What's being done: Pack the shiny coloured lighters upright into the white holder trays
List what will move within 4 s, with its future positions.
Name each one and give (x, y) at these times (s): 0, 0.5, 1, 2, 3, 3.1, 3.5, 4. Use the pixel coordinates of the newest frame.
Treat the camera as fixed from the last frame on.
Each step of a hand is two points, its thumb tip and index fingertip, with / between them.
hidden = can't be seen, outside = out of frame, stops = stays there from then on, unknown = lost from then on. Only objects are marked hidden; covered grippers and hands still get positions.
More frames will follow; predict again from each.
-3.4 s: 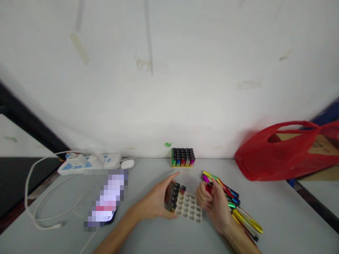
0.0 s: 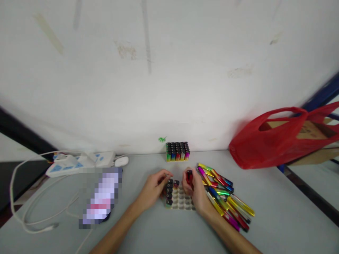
red and gold lighter: (189, 178) (185, 187) (178, 191) (176, 189) stops
left hand: (173, 176)/(173, 179) (169, 172)/(173, 179) (170, 173)/(173, 180) (165, 172)/(174, 182) (170, 173)/(174, 184) stops
right hand: (192, 167)/(186, 182) (182, 186)/(181, 186) (178, 196)/(176, 189) (192, 173)/(190, 174) (174, 202)/(174, 196) (171, 207)/(169, 204) (170, 209)/(168, 204) (198, 166)/(200, 171)

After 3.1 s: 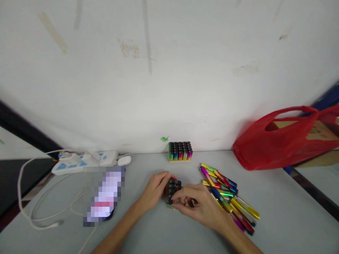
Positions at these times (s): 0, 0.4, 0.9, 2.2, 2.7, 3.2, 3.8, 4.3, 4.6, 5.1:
magenta and gold lighter: (207, 176) (207, 176) (206, 172) (203, 169) (202, 170) (202, 173) (197, 182) (193, 185) (192, 186) (194, 183)
left hand: (173, 173)/(177, 184) (174, 175)/(176, 185) (174, 174)/(178, 184) (174, 225)/(178, 175) (173, 217)/(178, 184) (174, 216)/(178, 186) (176, 216)/(175, 184) (175, 213)/(175, 183) (173, 213)/(172, 186) (173, 211)/(169, 189)
right hand: (173, 207)/(171, 204) (173, 209)/(170, 204) (201, 166)/(203, 171) (196, 167)/(200, 171) (195, 168)/(199, 172) (202, 163)/(201, 183) (195, 171)/(197, 191) (190, 174)/(193, 194) (189, 174)/(192, 197) (194, 172)/(191, 194)

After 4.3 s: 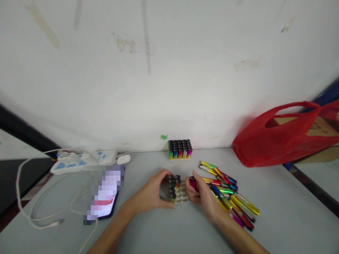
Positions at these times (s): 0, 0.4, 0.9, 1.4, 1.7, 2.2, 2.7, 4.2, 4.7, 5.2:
left hand: (175, 211)/(175, 181) (173, 210)/(172, 184) (173, 209)/(169, 186) (174, 209)/(169, 187) (174, 208)/(169, 187) (180, 210)/(177, 172) (177, 198)/(175, 171) (172, 208)/(178, 173) stops

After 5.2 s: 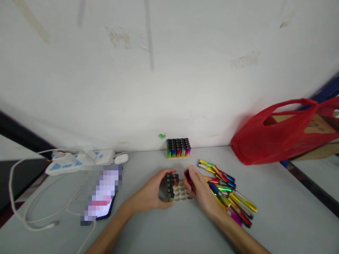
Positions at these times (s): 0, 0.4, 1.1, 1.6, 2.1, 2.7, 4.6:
magenta and gold lighter: (189, 177) (185, 176) (178, 184) (177, 184) (177, 185) (177, 185) hidden
silver and gold lighter: (206, 168) (206, 168) (206, 168) (206, 168) (203, 169) (200, 171) (191, 178)
right hand: (188, 169)/(187, 180) (183, 176)/(181, 175) (180, 187)/(175, 183) (178, 187)/(174, 180) (197, 166)/(195, 165) (198, 168)/(200, 167) (187, 172)/(196, 189)

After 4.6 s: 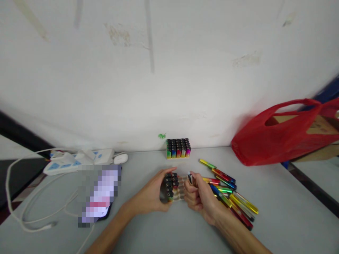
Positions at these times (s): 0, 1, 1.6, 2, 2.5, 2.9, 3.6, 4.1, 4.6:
silver and gold lighter: (191, 179) (191, 179) (185, 182) (181, 183) (178, 191) stops
green and gold lighter: (208, 164) (208, 164) (208, 164) (208, 164) (208, 164) (208, 164) (207, 163) (197, 167) (192, 166)

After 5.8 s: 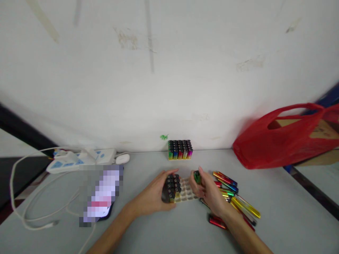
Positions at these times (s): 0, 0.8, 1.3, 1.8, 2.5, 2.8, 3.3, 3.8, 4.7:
green and gold lighter: (197, 176) (196, 182) (194, 181) (194, 182) (183, 195) (180, 199) (180, 195) stops

